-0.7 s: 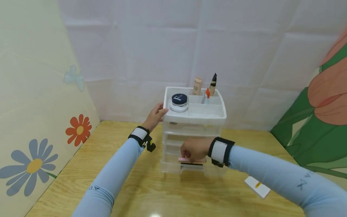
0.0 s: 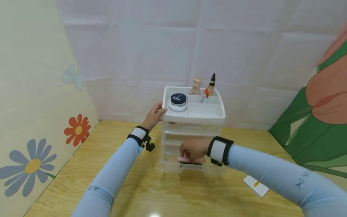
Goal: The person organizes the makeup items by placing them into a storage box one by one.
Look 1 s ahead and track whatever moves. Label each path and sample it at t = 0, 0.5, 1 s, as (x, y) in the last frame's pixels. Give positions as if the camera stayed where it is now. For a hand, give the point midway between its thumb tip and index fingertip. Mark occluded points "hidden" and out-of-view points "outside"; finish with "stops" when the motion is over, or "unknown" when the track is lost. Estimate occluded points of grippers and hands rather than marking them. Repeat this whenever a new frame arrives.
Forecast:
right hand: (195, 160) (199, 151) (223, 144)

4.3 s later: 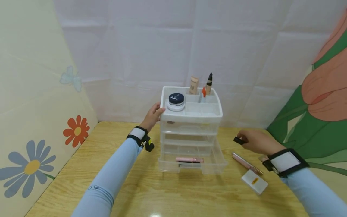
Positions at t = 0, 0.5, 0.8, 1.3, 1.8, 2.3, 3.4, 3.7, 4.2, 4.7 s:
black cosmetic tube with gold band: (241, 142) (223, 138) (208, 139) (189, 144) (187, 150) (187, 154) stops
right hand: (248, 143) (228, 141) (214, 142) (197, 146) (193, 151) (193, 155) (197, 150) (213, 142) (237, 140) (249, 150)

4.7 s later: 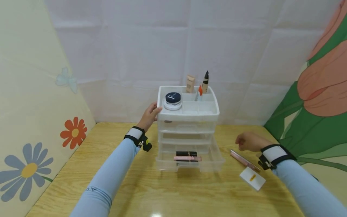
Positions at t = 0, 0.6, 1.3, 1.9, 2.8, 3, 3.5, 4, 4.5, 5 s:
thin white and gold makeup brush: (245, 160) (243, 158) (242, 158) (242, 157) (244, 143) (242, 138) (226, 132) (195, 133) (184, 142) (183, 146)
right hand: (246, 147) (249, 154) (248, 155) (248, 156) (246, 141) (245, 136) (229, 132) (200, 135) (190, 143) (190, 148)

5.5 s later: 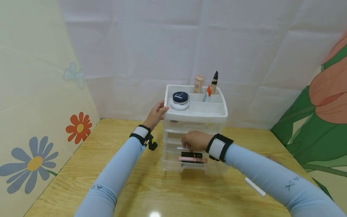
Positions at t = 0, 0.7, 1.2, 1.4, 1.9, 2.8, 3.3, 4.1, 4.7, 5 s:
pink cosmetic pen with clip: (249, 166) (249, 166) (249, 166) (249, 166) (249, 166) (245, 163) (244, 163) (241, 142) (214, 136) (200, 138)
right hand: (195, 150) (199, 145) (222, 134) (235, 134) (253, 143) (249, 162) (249, 163) (242, 142) (218, 138) (204, 140)

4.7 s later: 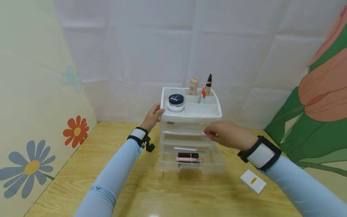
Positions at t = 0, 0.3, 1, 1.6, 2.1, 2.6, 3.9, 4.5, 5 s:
pink cosmetic pen with clip: (209, 135) (194, 137) (184, 143) (184, 144) (184, 146) (189, 145) stops
right hand: (212, 138) (199, 140) (187, 146) (188, 147) (186, 148) (187, 147) (201, 160) (198, 165) (198, 164)

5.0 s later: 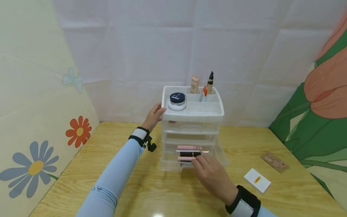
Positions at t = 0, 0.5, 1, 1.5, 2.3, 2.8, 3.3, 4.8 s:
clear plastic drawer: (192, 162) (192, 158) (191, 149) (190, 140) stops
right hand: (200, 164) (203, 157) (200, 150) (199, 143) (199, 136) (199, 136) (198, 144) (195, 147)

